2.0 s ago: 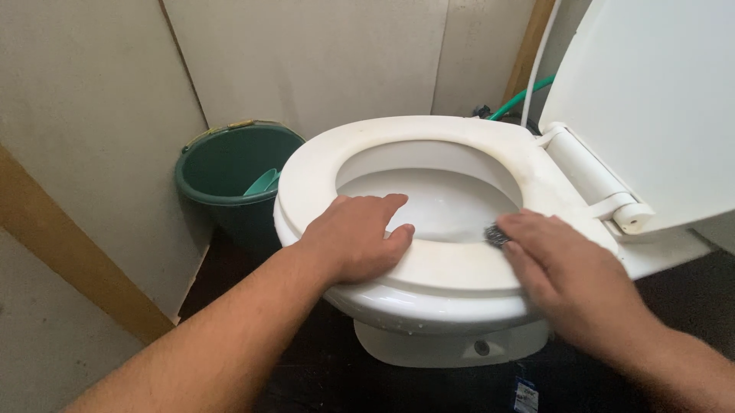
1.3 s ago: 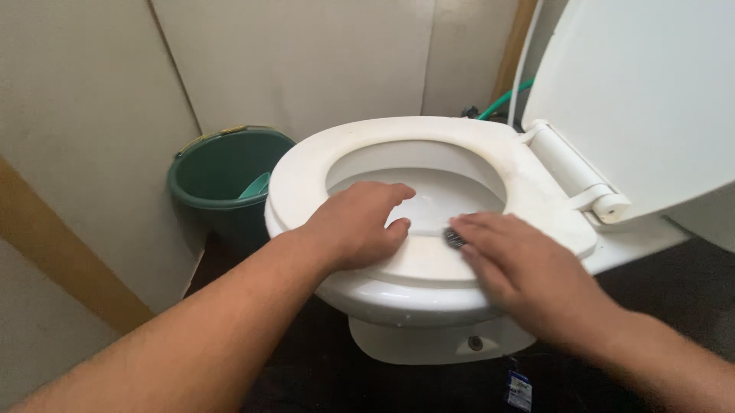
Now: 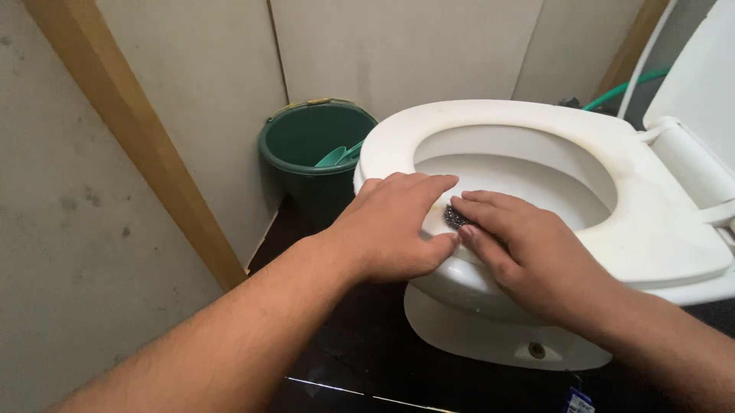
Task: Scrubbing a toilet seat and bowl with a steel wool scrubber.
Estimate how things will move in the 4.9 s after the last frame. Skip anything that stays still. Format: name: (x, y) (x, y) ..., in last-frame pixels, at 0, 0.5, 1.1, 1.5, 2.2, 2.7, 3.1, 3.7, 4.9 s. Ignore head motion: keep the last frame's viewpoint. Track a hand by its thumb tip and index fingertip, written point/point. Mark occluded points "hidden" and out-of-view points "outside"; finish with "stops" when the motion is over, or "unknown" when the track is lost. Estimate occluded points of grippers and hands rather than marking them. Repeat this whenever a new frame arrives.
steel wool scrubber: (457, 217) (501, 234) (478, 228) (432, 194) (474, 228) (407, 184) (463, 229) (431, 194) (401, 170)
left hand: (446, 239)/(450, 180) (517, 262)/(516, 191) (481, 243)/(468, 215) (436, 207)/(422, 182) (472, 244)/(464, 212) (407, 194)/(399, 176) (463, 245)/(451, 212) (435, 206)/(422, 190) (401, 180)/(391, 171)
right hand: (468, 235)/(454, 207) (525, 226)/(515, 203) (534, 232)/(526, 217) (545, 232)/(542, 225) (530, 228)/(536, 232) (531, 232)/(538, 231) (542, 233)/(541, 225) stops

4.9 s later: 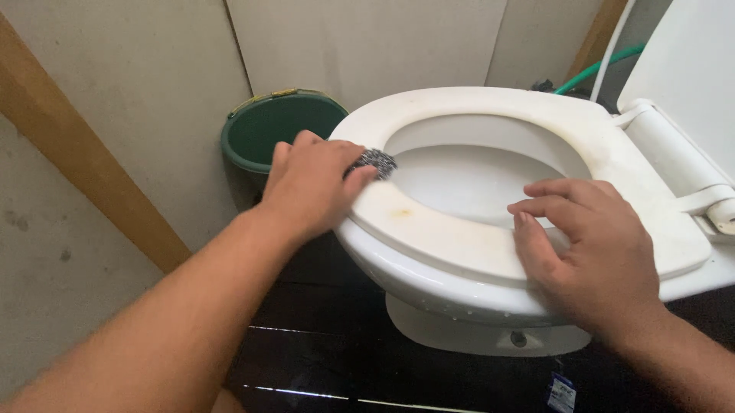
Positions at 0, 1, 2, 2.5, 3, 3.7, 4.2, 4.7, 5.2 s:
steel wool scrubber: (372, 164) (421, 204) (429, 201) (401, 180) (476, 237) (400, 179) (482, 236) (400, 188) (399, 184)
left hand: (372, 175)/(362, 166) (414, 217)/(407, 206) (422, 222)/(417, 208) (395, 189)/(390, 182) (466, 258)/(461, 234) (399, 190)/(395, 183) (482, 259)/(468, 228) (409, 203)/(392, 181) (405, 199)/(392, 182)
right hand: (526, 222)/(524, 221) (532, 228)/(531, 225) (535, 224)/(535, 224) (532, 227)/(530, 224) (531, 229)/(529, 223) (534, 228)/(532, 222) (531, 230)/(528, 217) (531, 232)/(526, 219) (509, 230)/(525, 202)

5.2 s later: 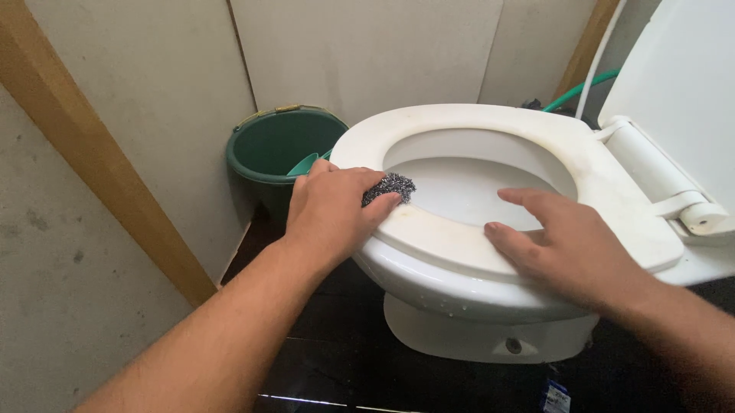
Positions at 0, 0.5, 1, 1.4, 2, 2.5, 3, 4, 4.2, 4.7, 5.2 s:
steel wool scrubber: (390, 189) (412, 199) (526, 226) (561, 248) (468, 236) (415, 217) (453, 261) (546, 271) (503, 269) (395, 242) (433, 255)
left hand: (396, 203)/(384, 187) (418, 210)/(407, 199) (522, 222)/(514, 219) (560, 248)/(548, 244) (466, 246)/(444, 208) (377, 255)/(367, 197) (391, 256)/(380, 204) (489, 264)/(461, 218) (455, 253)/(436, 214) (369, 225)/(370, 196) (339, 240)/(338, 206)
right hand: (493, 231)/(508, 205) (503, 221)/(523, 176) (565, 233)/(582, 182) (577, 258)/(552, 202) (488, 262)/(482, 241) (422, 234)/(414, 197) (473, 296)/(443, 258) (574, 316)/(550, 274) (529, 313)/(506, 276) (409, 275)/(391, 244) (459, 292)/(437, 265)

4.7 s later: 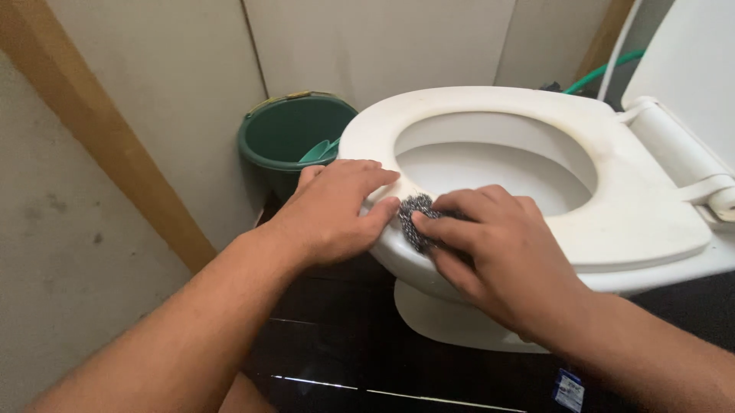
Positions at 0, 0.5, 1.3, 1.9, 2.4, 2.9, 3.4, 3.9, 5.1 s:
steel wool scrubber: (419, 223) (456, 238) (375, 204) (487, 237) (401, 214) (449, 238) (461, 247) (424, 223) (375, 153)
left hand: (392, 206)/(392, 178) (361, 221)/(359, 189) (351, 223)/(358, 181) (354, 225)/(361, 181) (352, 225)/(361, 181) (354, 234)/(364, 189) (352, 218)/(369, 206) (351, 200)/(365, 195) (364, 146)/(368, 106)
right hand: (433, 255)/(415, 224) (482, 275)/(459, 248) (386, 236)/(374, 209) (511, 277)/(494, 243) (411, 248)/(397, 213) (470, 283)/(452, 246) (480, 280)/(462, 245) (434, 243)/(422, 221) (382, 167)/(375, 157)

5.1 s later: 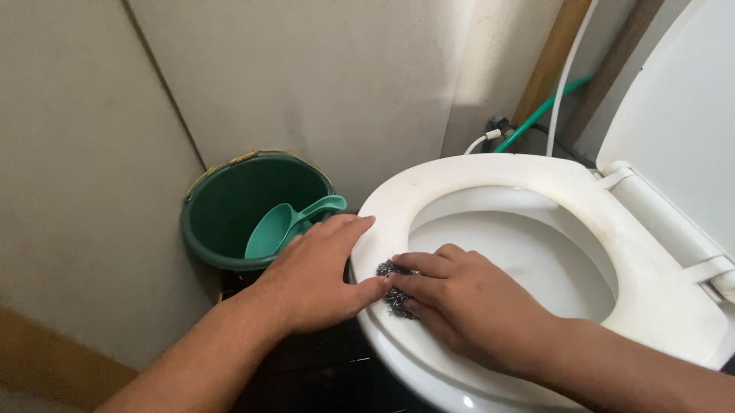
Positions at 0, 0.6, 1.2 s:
steel wool scrubber: (396, 289) (391, 228) (429, 179)
left hand: (382, 285)/(369, 216) (357, 239)/(369, 197) (373, 228)/(364, 200)
right hand: (410, 311)/(396, 291) (402, 246)/(381, 225) (432, 192)/(424, 171)

